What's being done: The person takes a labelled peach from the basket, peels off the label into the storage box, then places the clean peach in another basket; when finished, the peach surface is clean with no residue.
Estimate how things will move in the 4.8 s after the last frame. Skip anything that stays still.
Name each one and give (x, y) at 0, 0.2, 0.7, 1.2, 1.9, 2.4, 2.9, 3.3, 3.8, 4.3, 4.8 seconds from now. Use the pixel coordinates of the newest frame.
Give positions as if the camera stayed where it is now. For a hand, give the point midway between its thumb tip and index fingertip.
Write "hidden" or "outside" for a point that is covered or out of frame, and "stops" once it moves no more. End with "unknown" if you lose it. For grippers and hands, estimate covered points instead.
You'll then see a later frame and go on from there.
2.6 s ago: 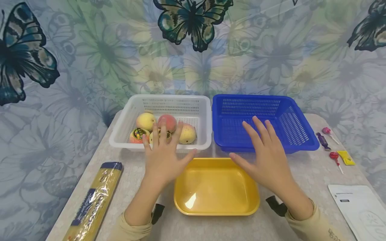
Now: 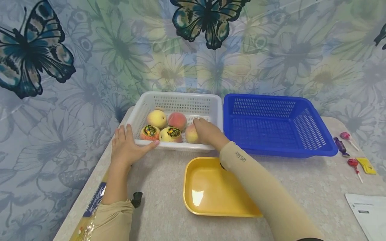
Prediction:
yellow-pink peach: (194, 134) (193, 132) (194, 124) (205, 128) (213, 133) (214, 136) (211, 138) (212, 138) (212, 139) stops
black-yellow label with white back: hidden hidden hidden hidden hidden hidden (223, 136) (224, 135) (226, 136) (233, 137) (243, 151)
right hand: (189, 129) (187, 128) (188, 124) (196, 127) (206, 132) (211, 136) (220, 131) (220, 133) (222, 132) (230, 133) (242, 152)

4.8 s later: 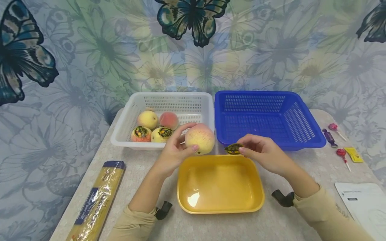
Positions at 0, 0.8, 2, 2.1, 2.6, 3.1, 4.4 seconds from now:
yellow-pink peach: (200, 139) (198, 137) (200, 138) (200, 138) (205, 137) (210, 135) (277, 121)
black-yellow label with white back: (234, 149) (232, 170) (224, 180) (224, 180) stops
left hand: (193, 136) (190, 134) (192, 135) (193, 135) (198, 133) (205, 131) (278, 114)
right hand: (233, 149) (230, 167) (220, 179) (220, 180) (220, 180) (231, 167) (302, 132)

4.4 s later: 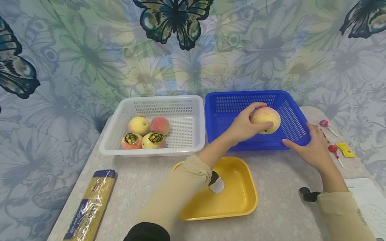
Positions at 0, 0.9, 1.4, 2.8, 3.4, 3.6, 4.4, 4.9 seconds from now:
yellow-pink peach: (265, 120) (279, 130) (279, 134) hidden (277, 136) stops
left hand: (266, 114) (279, 127) (279, 132) (308, 118) (207, 123) (168, 127) (123, 138) (115, 142)

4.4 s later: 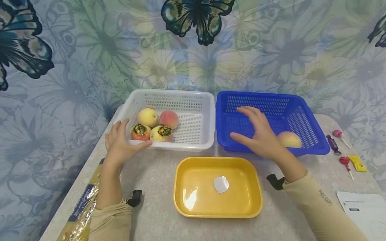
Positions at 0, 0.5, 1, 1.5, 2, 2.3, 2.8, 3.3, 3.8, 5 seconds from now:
red-yellow speckled peach: (162, 135) (162, 135) (162, 135) (161, 135) (160, 135) (160, 135) (160, 135) (160, 135) (165, 132) (196, 124)
black-yellow label with white back: (165, 131) (165, 131) (165, 131) (165, 132) (162, 133) (160, 134) (160, 134) (160, 134) (164, 128) (202, 119)
left hand: (134, 130) (126, 133) unknown
right hand: (230, 122) (178, 124) (159, 131) (158, 134) (158, 134) (158, 135) (158, 134) (156, 134) (159, 132) (194, 123)

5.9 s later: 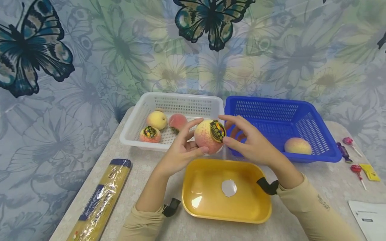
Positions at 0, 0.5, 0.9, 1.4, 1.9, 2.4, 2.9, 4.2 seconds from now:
red-yellow speckled peach: (209, 137) (211, 138) (209, 136) (206, 134) (206, 134) (205, 134) (206, 134) (239, 134)
black-yellow label with white back: (217, 131) (223, 133) (228, 139) (241, 150) (239, 187) (238, 204) stops
left hand: (201, 134) (204, 136) (201, 134) (197, 132) (197, 132) (197, 132) (198, 132) (236, 132)
right hand: (214, 130) (219, 134) (222, 140) (234, 149) (229, 188) (231, 205) (232, 207) (290, 155)

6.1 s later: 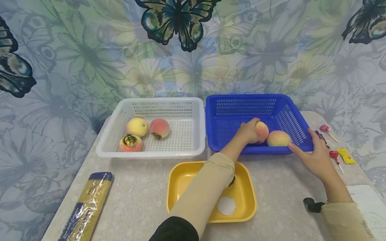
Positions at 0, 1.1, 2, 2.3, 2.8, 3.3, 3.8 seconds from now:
red-yellow speckled peach: (259, 132) (263, 127) (232, 122) stops
left hand: (255, 129) (265, 116) (167, 111) (120, 127) (111, 142) stops
right hand: (295, 136) (295, 137) (296, 137) (296, 137) (259, 124) (178, 122) (137, 135)

